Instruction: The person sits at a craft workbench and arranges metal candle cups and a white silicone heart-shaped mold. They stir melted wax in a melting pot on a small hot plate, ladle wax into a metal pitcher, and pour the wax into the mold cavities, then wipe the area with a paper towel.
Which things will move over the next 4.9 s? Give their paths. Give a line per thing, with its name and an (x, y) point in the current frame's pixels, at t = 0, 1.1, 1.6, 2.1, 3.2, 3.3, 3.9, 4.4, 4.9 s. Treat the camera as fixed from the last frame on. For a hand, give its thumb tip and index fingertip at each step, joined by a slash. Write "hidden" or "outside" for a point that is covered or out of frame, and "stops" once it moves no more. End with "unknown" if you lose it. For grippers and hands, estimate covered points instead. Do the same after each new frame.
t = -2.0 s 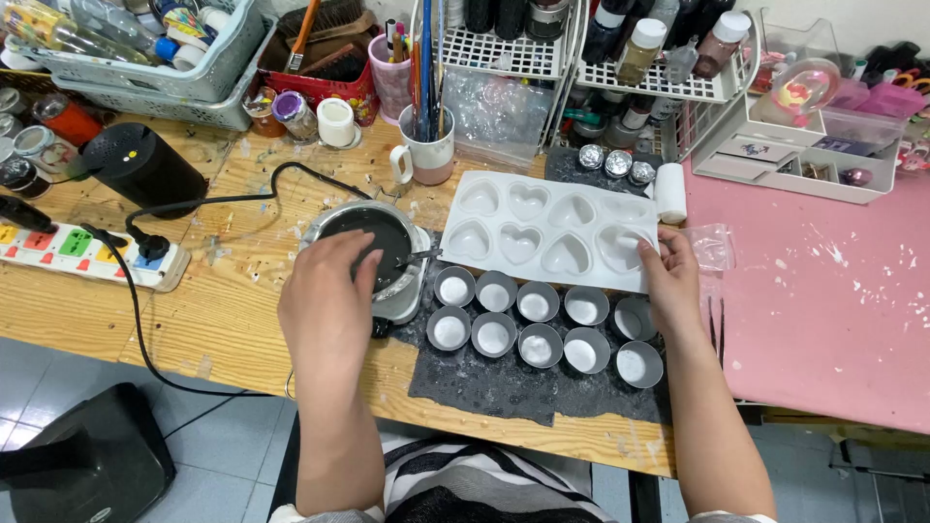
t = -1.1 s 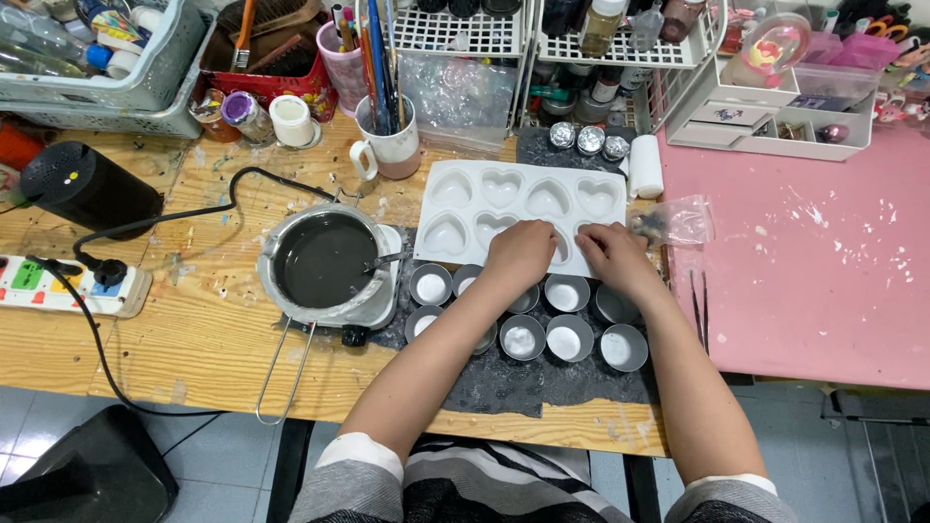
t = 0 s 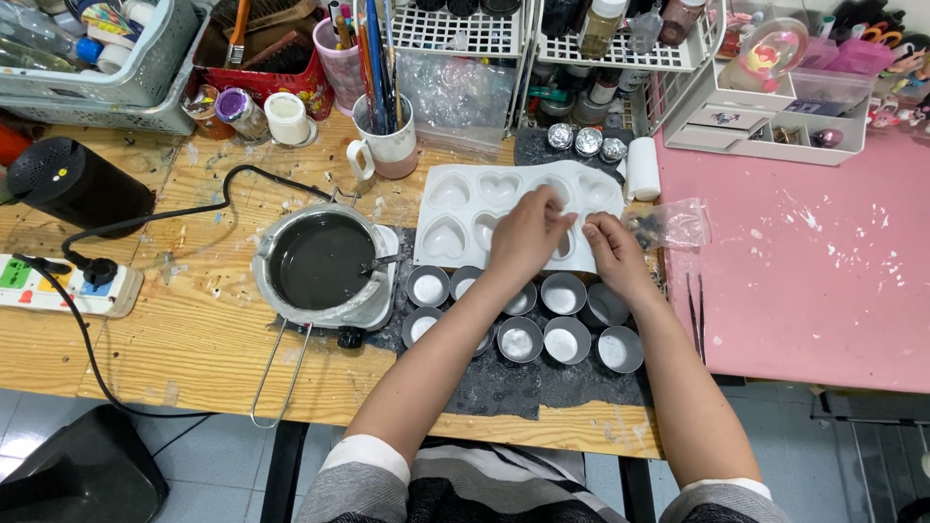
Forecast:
left hand: (576, 218)/(556, 211) (572, 217)/(565, 216) (370, 249)/(367, 235) (460, 275)/(457, 259) (506, 250)/(481, 209) (506, 249)/(480, 210) (502, 238)/(444, 194) (500, 234)/(439, 189) (490, 221)/(438, 182)
right hand: (586, 228)/(584, 231) (584, 228)/(578, 231) (580, 232)/(577, 235) (579, 232)/(580, 230) (457, 176)/(461, 159) (456, 175)/(461, 166) (465, 176)/(461, 173) (448, 178)/(454, 166) (454, 163)/(457, 174)

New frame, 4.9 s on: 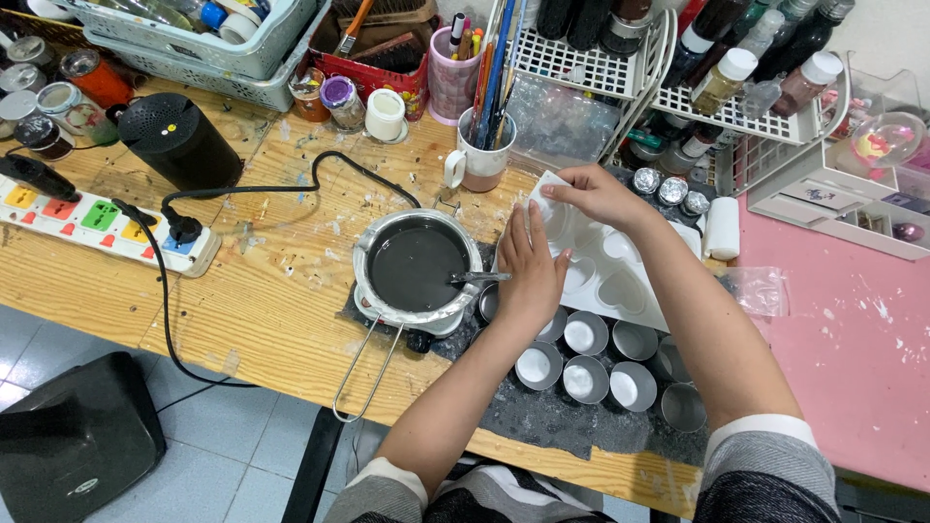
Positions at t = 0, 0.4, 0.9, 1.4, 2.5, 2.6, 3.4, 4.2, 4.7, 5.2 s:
left hand: (572, 255)/(530, 207) (557, 236)/(541, 207) (556, 230)/(539, 218) (566, 253)/(557, 250) (427, 279)/(421, 271) (430, 261)/(415, 277) (550, 321)/(546, 297) (570, 223)/(562, 226) (565, 254)/(557, 256) (472, 290)/(463, 289)
right hand: (545, 190)/(543, 201) (550, 196)/(549, 208) (552, 196)/(545, 205) (555, 191)/(554, 202) (556, 196)/(562, 195) (555, 197)/(562, 194) (557, 190)/(563, 191) stops

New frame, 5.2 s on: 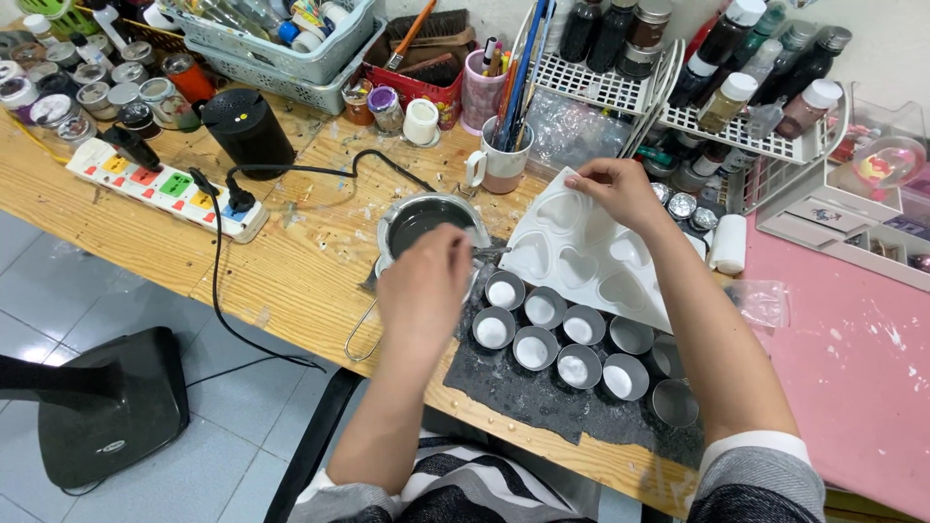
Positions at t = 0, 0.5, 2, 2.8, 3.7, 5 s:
left hand: (472, 242)/(465, 244) (442, 236)/(429, 251) (615, 243)/(607, 231) (618, 227)/(613, 231) (624, 216)/(614, 221) (668, 237)/(671, 227)
right hand: (569, 181)/(573, 182) (568, 186)/(576, 186) (686, 223)/(686, 215) (730, 216)/(729, 213) (700, 249)/(713, 242) (686, 230)/(687, 229)

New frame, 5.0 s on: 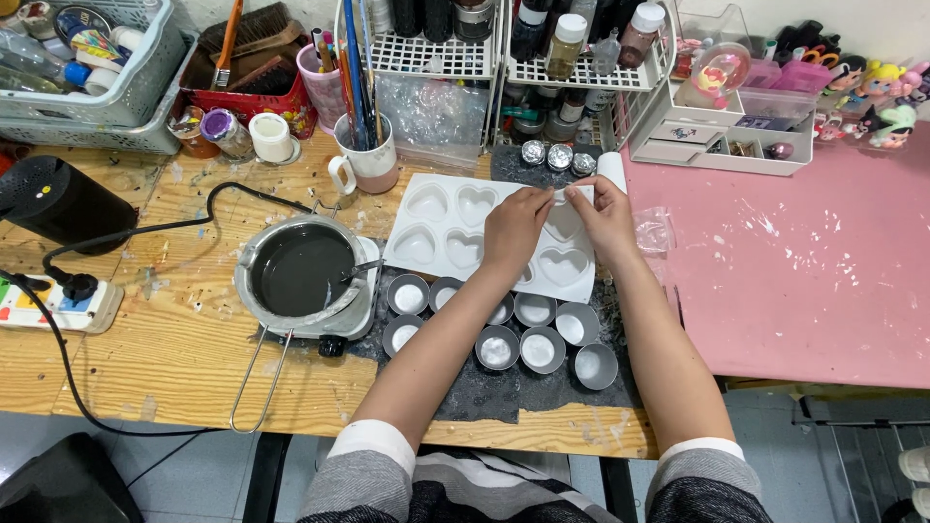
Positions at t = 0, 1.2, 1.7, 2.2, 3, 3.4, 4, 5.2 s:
left hand: (552, 203)/(553, 191) (281, 280)/(274, 262) (470, 315)/(466, 293) (497, 311)/(489, 271) (502, 314)/(476, 271) (493, 308)/(473, 268) (495, 306)/(472, 269) (492, 294)/(459, 260)
right hand: (568, 190)/(569, 187) (571, 200)/(573, 179) (584, 190)/(586, 171) (572, 224)/(586, 211) (555, 237)/(560, 222) (513, 271)/(504, 253) (513, 275)/(500, 251) (445, 235)/(453, 230)

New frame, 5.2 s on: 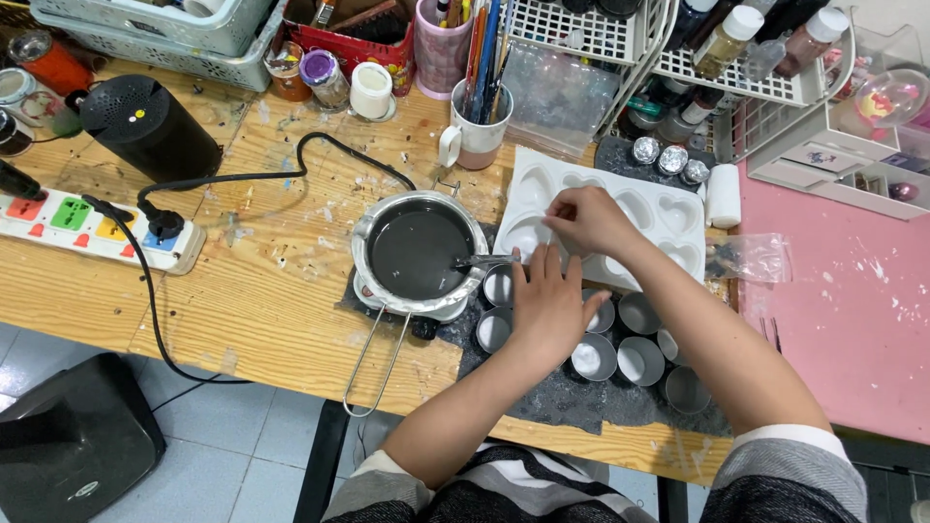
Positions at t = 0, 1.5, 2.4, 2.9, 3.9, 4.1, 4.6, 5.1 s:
white silicone heart mold: (602, 222) (632, 223) (628, 231) (622, 229) (609, 233) (609, 230) (620, 227) (621, 228)
left hand: (604, 299)/(569, 255) (559, 245)/(565, 234) (555, 248)/(556, 208) (551, 244)/(562, 214) (550, 224)/(547, 204) (539, 223)/(546, 210) (542, 225)/(552, 212) (545, 228)/(558, 214)
right hand: (547, 223)/(554, 219) (599, 215)/(601, 211) (587, 237)/(587, 216) (582, 226)/(584, 215) (556, 175)/(546, 160) (574, 209)/(564, 195) (576, 201)/(576, 190) (581, 217)/(574, 204)

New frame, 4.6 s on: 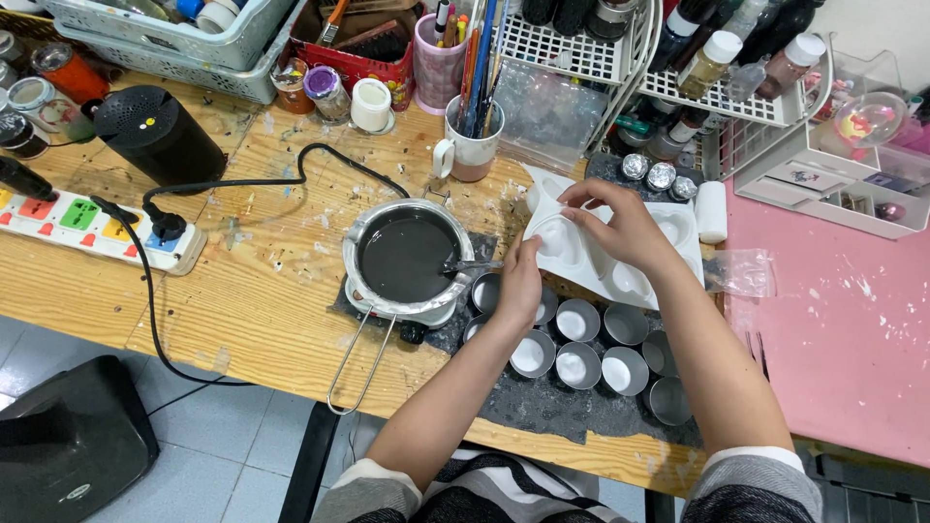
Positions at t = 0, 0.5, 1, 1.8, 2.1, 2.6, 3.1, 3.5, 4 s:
right hand: (565, 214)/(565, 203) (570, 229)/(563, 216) (558, 235)/(562, 229) (441, 266)/(432, 255) (514, 209)/(501, 194) (578, 231)/(572, 212) (567, 246)/(554, 224) (568, 241)/(566, 231) (557, 276)/(553, 263)

